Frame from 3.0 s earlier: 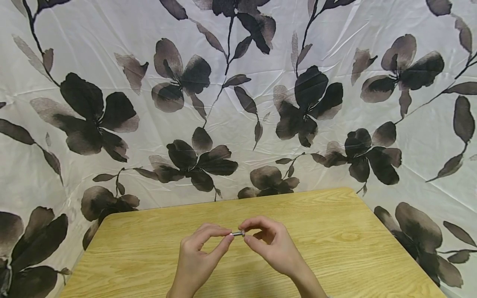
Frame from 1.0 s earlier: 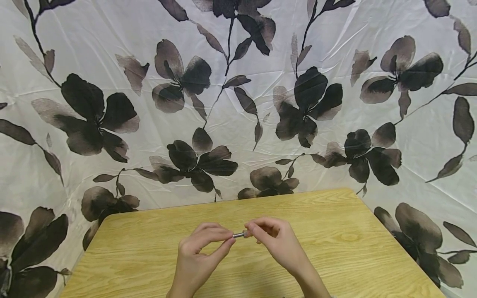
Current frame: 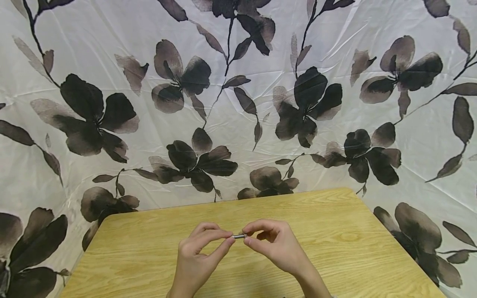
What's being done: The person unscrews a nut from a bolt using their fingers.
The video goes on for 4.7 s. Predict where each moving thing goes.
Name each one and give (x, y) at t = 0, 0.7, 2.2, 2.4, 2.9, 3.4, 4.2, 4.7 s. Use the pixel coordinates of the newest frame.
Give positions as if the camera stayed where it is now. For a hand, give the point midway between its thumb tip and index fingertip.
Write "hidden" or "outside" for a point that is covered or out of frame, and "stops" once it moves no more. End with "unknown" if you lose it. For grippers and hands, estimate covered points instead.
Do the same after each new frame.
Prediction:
silver metal bolt: (238, 237) (235, 236) (229, 247) (230, 252) (234, 255) (233, 259) (234, 269) (235, 270)
small metal nut: (245, 236) (247, 234) (247, 237) (248, 241) (247, 247) (246, 255) (243, 267) (245, 267)
left hand: (226, 237) (223, 234) (219, 248) (221, 253) (225, 256) (224, 261) (225, 268) (227, 271)
right hand: (237, 235) (239, 234) (241, 237) (241, 240) (238, 246) (238, 254) (232, 268) (234, 266)

